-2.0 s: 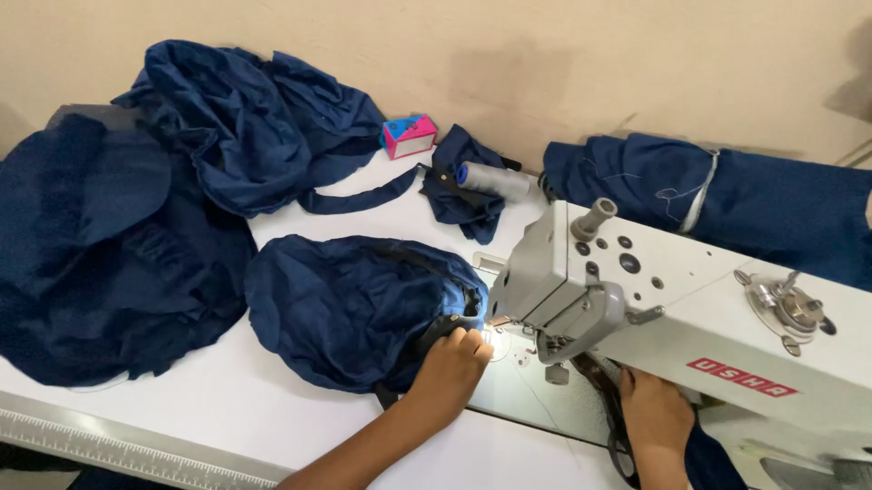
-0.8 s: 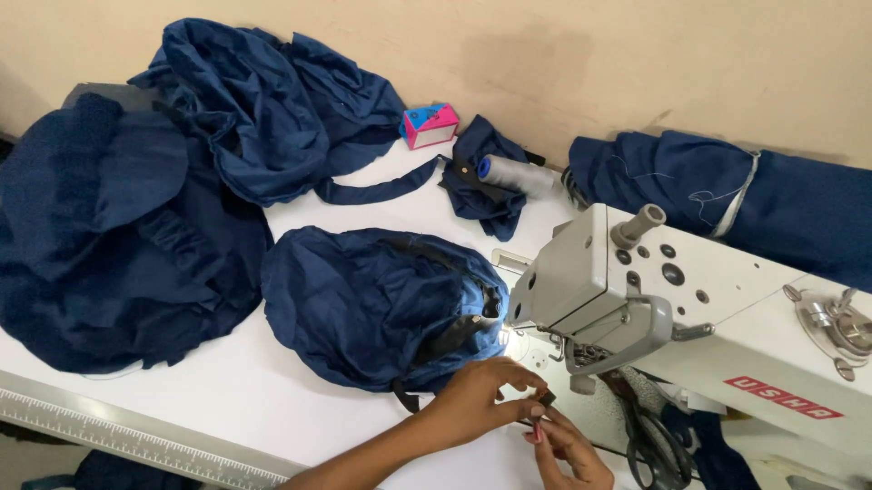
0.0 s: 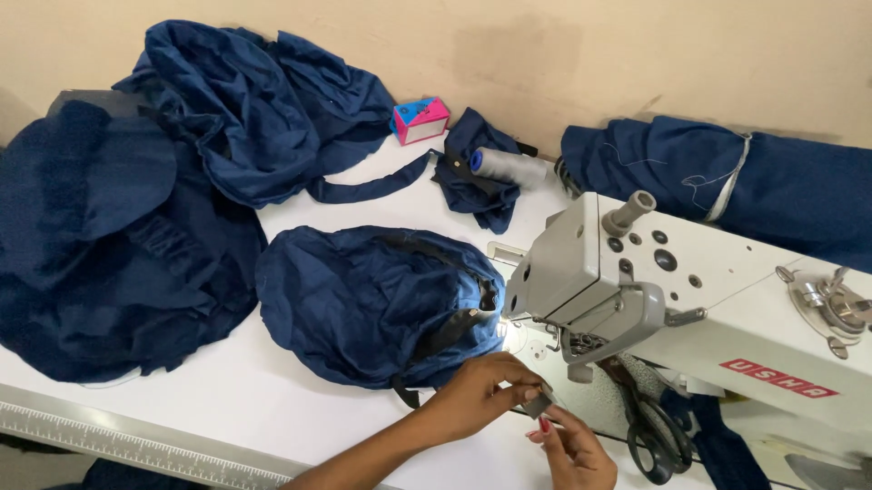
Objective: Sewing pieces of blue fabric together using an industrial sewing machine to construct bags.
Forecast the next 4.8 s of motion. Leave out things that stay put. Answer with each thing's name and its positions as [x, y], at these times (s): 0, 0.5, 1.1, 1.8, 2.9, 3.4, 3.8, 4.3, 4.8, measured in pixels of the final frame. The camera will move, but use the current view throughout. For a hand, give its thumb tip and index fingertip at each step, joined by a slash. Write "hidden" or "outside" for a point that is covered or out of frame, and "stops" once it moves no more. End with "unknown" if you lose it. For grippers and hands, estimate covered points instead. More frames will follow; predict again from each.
small dark grey label: [538, 404] [543, 410] [540, 410] [546, 378] hidden hidden [480, 355] [484, 350] [483, 348]
left hand: [533, 393]/[544, 385] [538, 401]/[550, 390] [541, 396]/[546, 392] [510, 348]/[495, 338] [477, 349]/[479, 320] [473, 342]/[481, 336] [466, 370]/[462, 357] [458, 365]/[461, 358] [463, 339]/[467, 332]
right hand: [545, 428]/[548, 407] [554, 427]/[552, 418] [549, 429]/[548, 418] [560, 391]/[563, 373] [519, 369]/[491, 345] [522, 374]/[494, 351] [514, 378]/[494, 350] [523, 371]/[498, 343] [521, 365]/[498, 342]

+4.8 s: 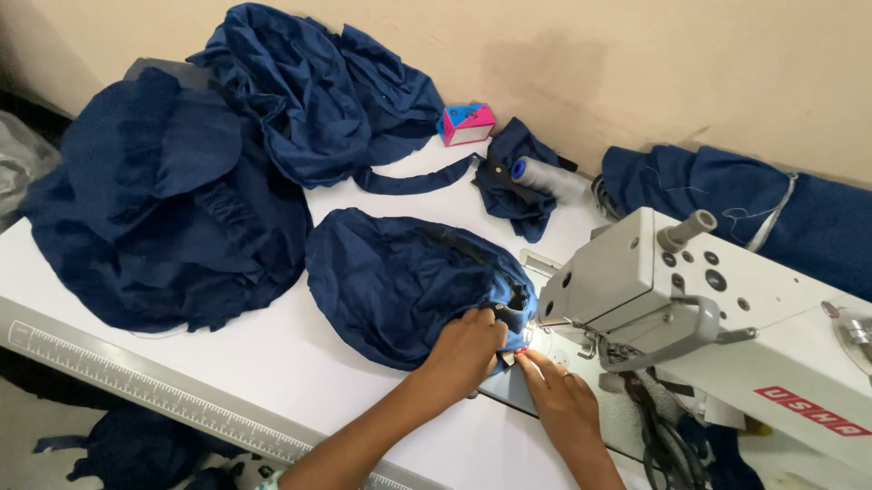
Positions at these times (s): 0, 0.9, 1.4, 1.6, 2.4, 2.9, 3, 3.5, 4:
navy fabric bag piece with black strap and snap: [414, 290] [414, 295] [411, 308] [407, 314] [407, 315] [417, 313] [418, 314] [411, 315] [410, 303]
left hand: [489, 347]/[494, 340] [510, 376]/[508, 367] [508, 373]/[508, 365] [514, 369]/[510, 363] [496, 370]/[502, 360] [510, 374]/[516, 361] [517, 390]/[517, 369] [504, 382]/[507, 364] [496, 371]/[509, 365]

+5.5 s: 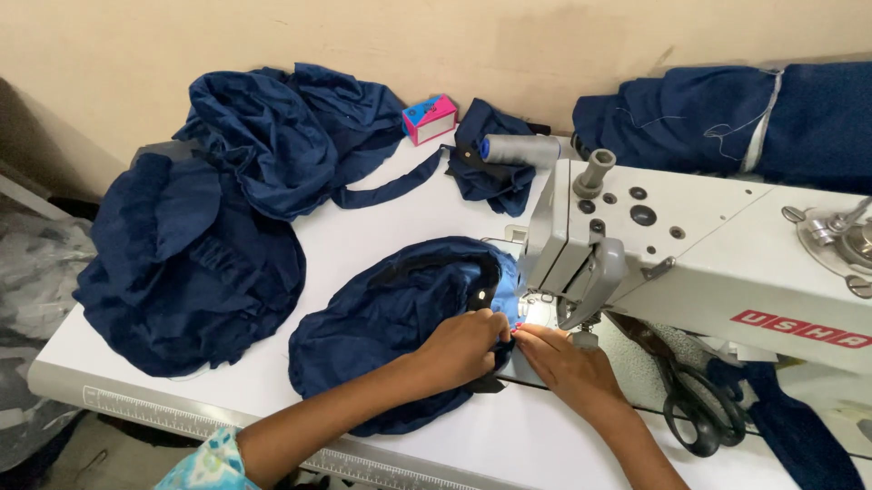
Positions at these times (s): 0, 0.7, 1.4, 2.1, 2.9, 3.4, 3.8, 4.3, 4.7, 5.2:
navy fabric bag piece with black strap and snap: [401, 331] [401, 329] [395, 324] [402, 327] [403, 326] [410, 328] [417, 341] [395, 355] [376, 353] [410, 344]
left hand: [488, 353]/[500, 337] [482, 348]/[487, 336] [491, 366]/[498, 348] [505, 352]/[504, 336] [502, 350]/[503, 339] [512, 353]/[509, 340] [406, 393]/[386, 355] [349, 377]/[351, 363] [365, 308]/[361, 301] [349, 339]/[325, 294]
right hand: [526, 355]/[519, 338] [525, 380]/[508, 355] [519, 388]/[505, 360] [526, 366]/[520, 349] [520, 372]/[514, 347] [529, 361]/[521, 341] [521, 371]/[515, 340] [505, 400]/[506, 388] [436, 463]/[433, 427] [460, 342]/[479, 302]

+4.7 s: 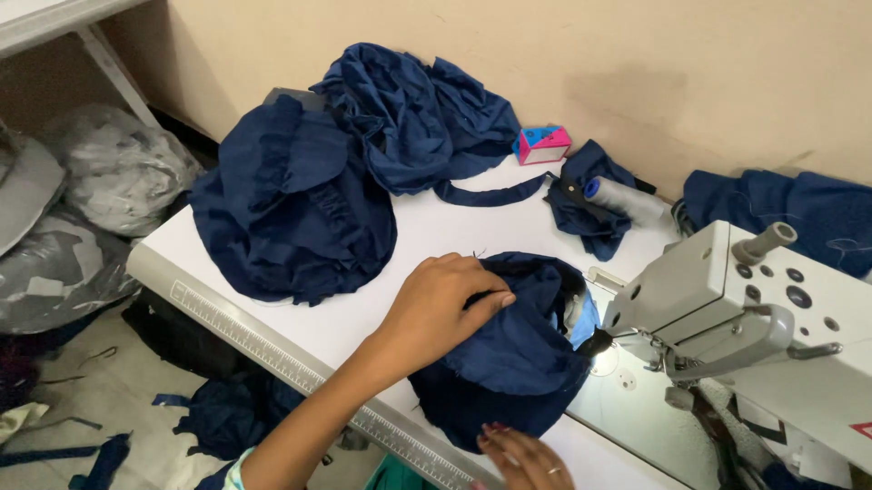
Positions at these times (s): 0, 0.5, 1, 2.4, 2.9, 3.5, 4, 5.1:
navy fabric bag piece with black strap and snap: [504, 347] [519, 350] [497, 349] [511, 313] [514, 341] [504, 336] [504, 340] [509, 343]
left hand: [508, 302]/[500, 295] [504, 325]/[490, 278] [502, 259]/[469, 290] [499, 304]/[507, 280] [414, 386]/[426, 375] [395, 382]/[410, 369] [397, 377]/[412, 365] [397, 372]/[411, 361]
right hand: [477, 472]/[485, 436] [539, 364]/[576, 333] [522, 367]/[532, 341] [547, 351]/[568, 349] [488, 452]/[477, 423] [468, 443]/[469, 425] [478, 457]/[480, 437] [473, 457]/[473, 438]

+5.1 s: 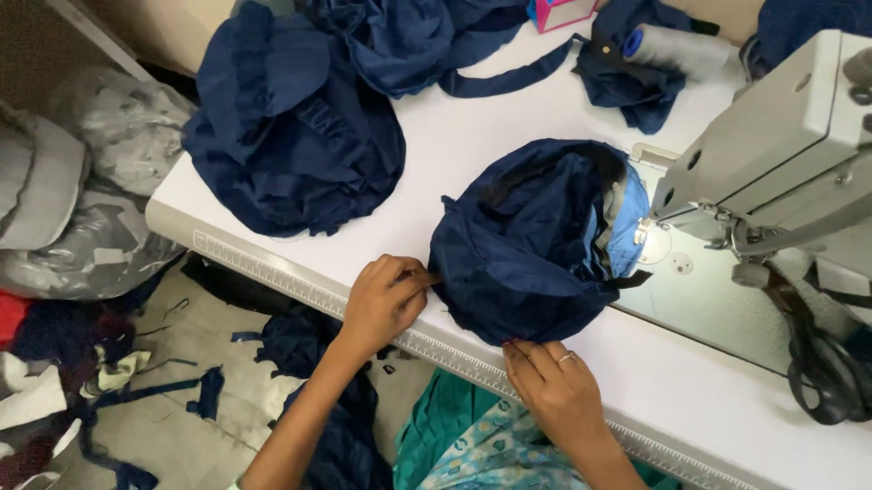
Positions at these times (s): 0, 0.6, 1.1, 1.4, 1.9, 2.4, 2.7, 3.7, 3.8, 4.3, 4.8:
left hand: [420, 291]/[432, 278] [482, 369]/[508, 346] [480, 367]/[506, 342] [484, 366]/[508, 344] [487, 363]/[506, 342] [487, 360]/[505, 338] stops
right hand: [513, 362]/[510, 344] [555, 348]/[550, 325] [546, 354]/[541, 332] [560, 340]/[549, 323] [556, 334]/[552, 313] [574, 309]/[569, 307] [555, 346]/[562, 323] [559, 348]/[543, 317] [552, 346]/[540, 320] [560, 326]/[557, 323] [555, 348]/[551, 326]

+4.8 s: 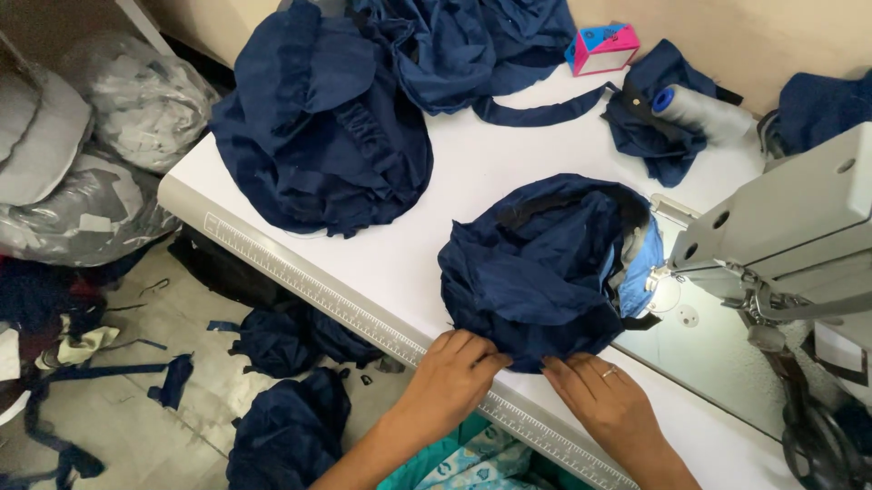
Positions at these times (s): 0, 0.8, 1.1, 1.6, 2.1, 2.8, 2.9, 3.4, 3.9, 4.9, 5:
navy fabric bag piece with black strap and snap: [549, 271] [547, 273] [548, 274] [553, 273] [562, 276] [575, 285] [574, 285] [567, 283] [549, 277] stops
left hand: [488, 380]/[508, 361] [495, 377]/[509, 357] [498, 373]/[510, 359] [492, 381]/[509, 364] [497, 369]/[506, 365] [504, 372]/[513, 368] [504, 376]/[516, 369] [502, 378]/[523, 369] [495, 388]/[522, 372] [498, 404]/[521, 376] [498, 403]/[521, 376]
right hand: [554, 382]/[553, 360] [527, 375]/[543, 362] [562, 381]/[563, 367] [572, 386]/[562, 367] [582, 366]/[584, 344] [603, 385]/[600, 357] [601, 389]/[597, 359] [592, 383]/[587, 357] [617, 350]/[628, 321] [576, 389]/[554, 352] [571, 392]/[550, 360]

